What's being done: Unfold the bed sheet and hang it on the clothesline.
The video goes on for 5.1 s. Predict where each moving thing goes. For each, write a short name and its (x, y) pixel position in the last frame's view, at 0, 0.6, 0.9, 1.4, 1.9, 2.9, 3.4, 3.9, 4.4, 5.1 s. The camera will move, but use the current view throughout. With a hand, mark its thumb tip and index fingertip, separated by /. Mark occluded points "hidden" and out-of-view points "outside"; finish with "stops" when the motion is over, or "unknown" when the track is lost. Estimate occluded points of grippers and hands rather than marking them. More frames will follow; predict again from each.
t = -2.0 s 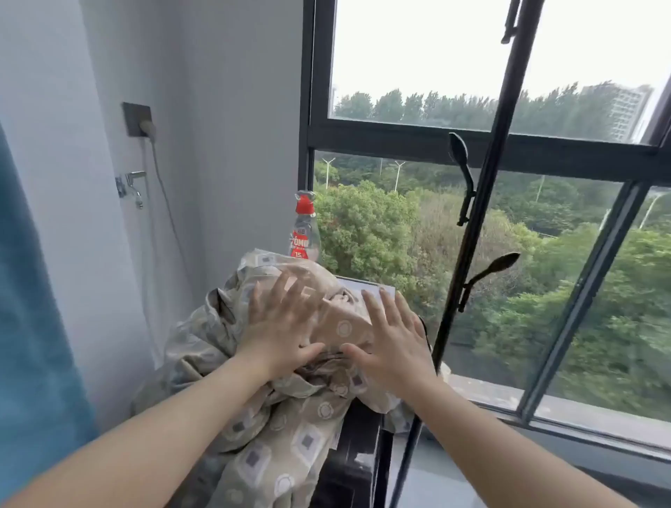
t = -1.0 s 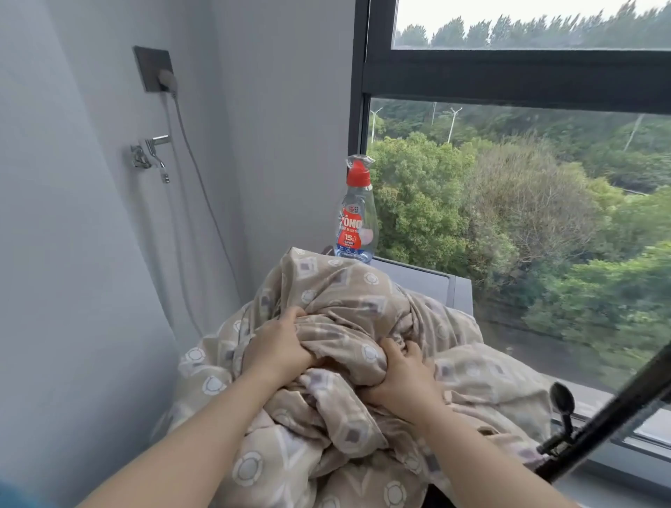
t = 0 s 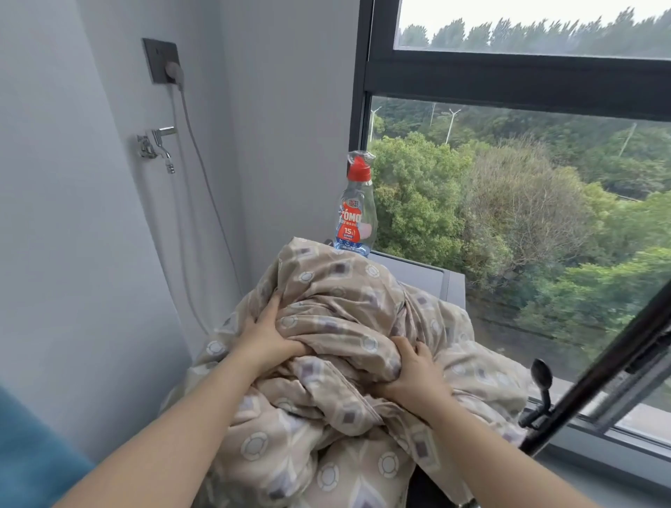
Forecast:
beige patterned bed sheet: (335, 377) (334, 368) (311, 342) (359, 465) outside outside hidden hidden hidden hidden
left hand: (312, 348)/(281, 292) (293, 300)/(281, 273) (271, 229)/(249, 195) (353, 260)/(323, 207) outside/(663, 309) outside unknown
right hand: (364, 387)/(383, 337) (390, 340)/(379, 321) (387, 287)/(392, 272) (454, 364)/(491, 328) outside outside unknown

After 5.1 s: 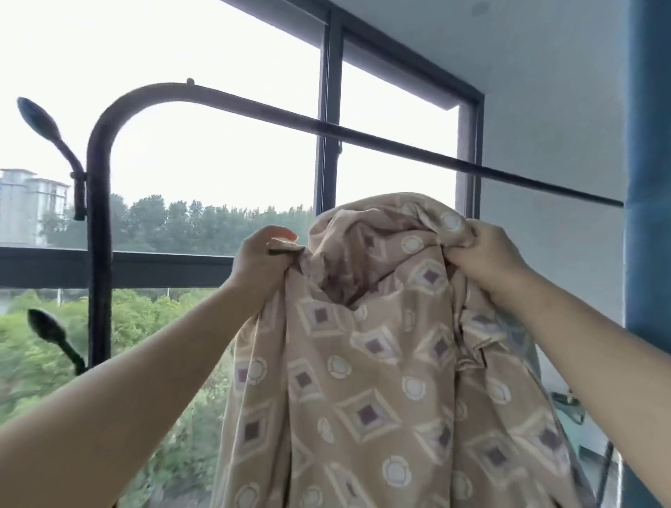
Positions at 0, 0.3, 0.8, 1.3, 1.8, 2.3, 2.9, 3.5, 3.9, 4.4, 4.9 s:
beige patterned bed sheet: (383, 367) (367, 371) (348, 356) (335, 374) (323, 352) (363, 319) (374, 324) (348, 317) (379, 336) (366, 324) (324, 323)
left hand: (295, 255)/(298, 240) (288, 269)/(302, 245) (298, 212)/(295, 214) (265, 243)/(269, 237) (281, 226)/(283, 227) (302, 199)/(307, 207) (378, 235)/(357, 182) (334, 180)/(329, 194) (360, 253)/(363, 225) (312, 161)/(314, 177) (339, 202)/(336, 190)
right hand: (443, 236)/(445, 236) (405, 238)/(406, 234) (361, 237)/(368, 224) (378, 259)/(392, 265) (371, 199)/(372, 215) (389, 165)/(387, 187) (409, 174)/(398, 185) (343, 235)/(346, 180) (376, 178)/(367, 187) (409, 140)/(407, 158) (384, 211)/(378, 218)

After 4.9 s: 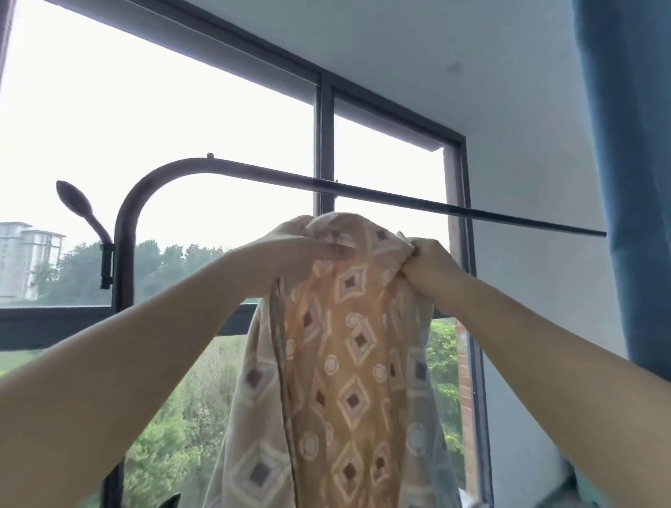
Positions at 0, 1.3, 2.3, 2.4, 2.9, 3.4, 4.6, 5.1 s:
beige patterned bed sheet: (341, 377) (355, 370) (386, 327) (387, 289) (417, 348) (392, 374) (439, 409) (414, 381)
left hand: (349, 257)/(345, 245) (336, 254)/(345, 253) (299, 193)/(311, 198) (307, 125)/(318, 137) (352, 203)/(343, 217) (372, 219)/(363, 228) (387, 405)/(385, 387) unknown
right hand: (391, 260)/(385, 268) (339, 274)/(339, 266) (518, 158)/(509, 159) (517, 131)/(520, 139) (441, 210)/(455, 215) (368, 274)/(361, 240) (424, 251)/(427, 248) unknown

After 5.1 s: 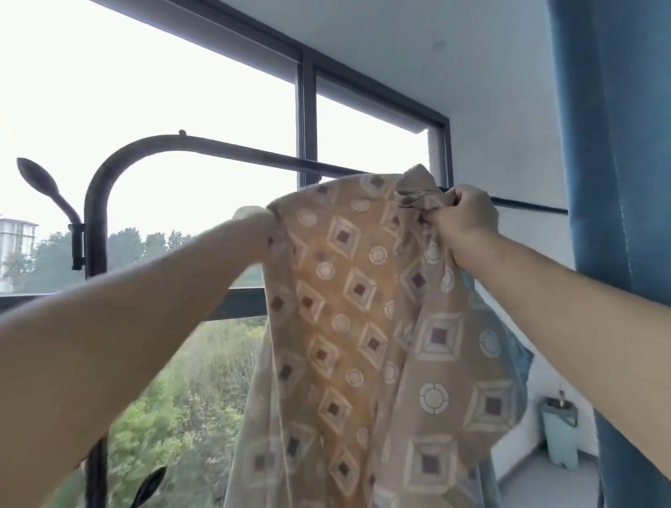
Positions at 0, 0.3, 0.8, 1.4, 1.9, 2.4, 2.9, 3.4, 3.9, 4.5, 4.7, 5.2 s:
beige patterned bed sheet: (391, 351) (377, 335) (408, 349) (371, 374) (397, 388) (377, 382) (404, 407) (397, 407) (379, 374) (375, 395) (367, 397) (374, 392)

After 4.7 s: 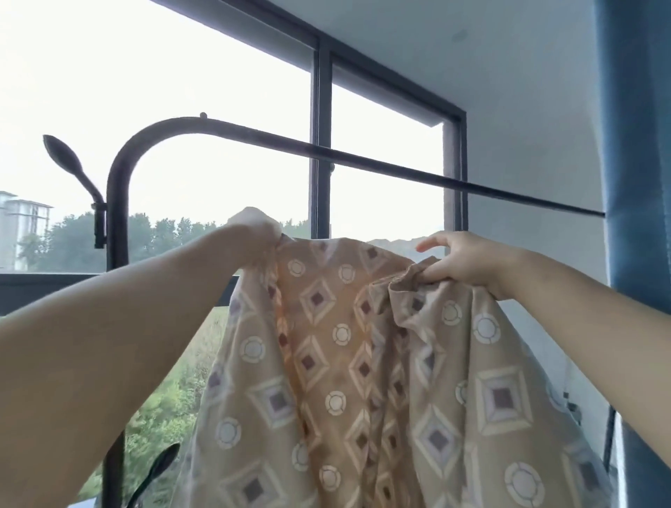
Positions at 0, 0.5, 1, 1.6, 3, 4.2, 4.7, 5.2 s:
beige patterned bed sheet: (377, 388) (386, 382) (392, 373) (373, 368) (360, 372) (366, 236) (347, 263) (346, 305)
left hand: (270, 240)/(274, 249) (362, 239)/(362, 234) (344, 281)/(345, 267) (306, 234)/(288, 246) (352, 230)/(348, 226) unknown
right hand: (410, 280)/(409, 254) (359, 278)/(355, 253) (394, 235)/(405, 225) (424, 257)/(433, 251) (377, 253)/(382, 212) (407, 65)/(391, 66) (359, 111)/(359, 112) (325, 153)/(327, 160)

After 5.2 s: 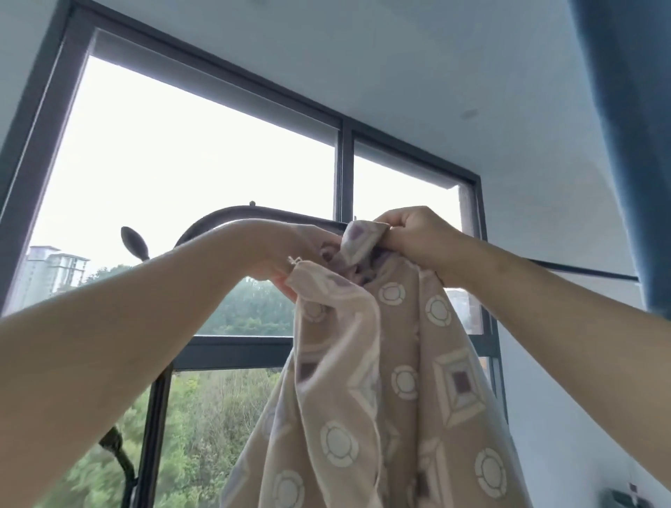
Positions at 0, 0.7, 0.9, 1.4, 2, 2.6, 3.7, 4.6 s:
beige patterned bed sheet: (383, 388) (406, 401) (401, 365) (398, 406) (380, 396) (325, 408) (386, 405) (316, 391)
left hand: (339, 290)/(353, 260) (307, 314)/(312, 311) (321, 215)/(319, 225) (386, 317)/(376, 303) (347, 288)/(342, 277) (328, 291)/(332, 288) (372, 315)/(381, 308) (314, 292)/(320, 283)
right hand: (361, 238)/(363, 245) (382, 291)/(381, 284) (415, 221)/(418, 218) (368, 260)/(370, 247) (395, 242)/(414, 257) (376, 260)/(370, 271) (366, 250)/(369, 256) (385, 286)/(380, 291)

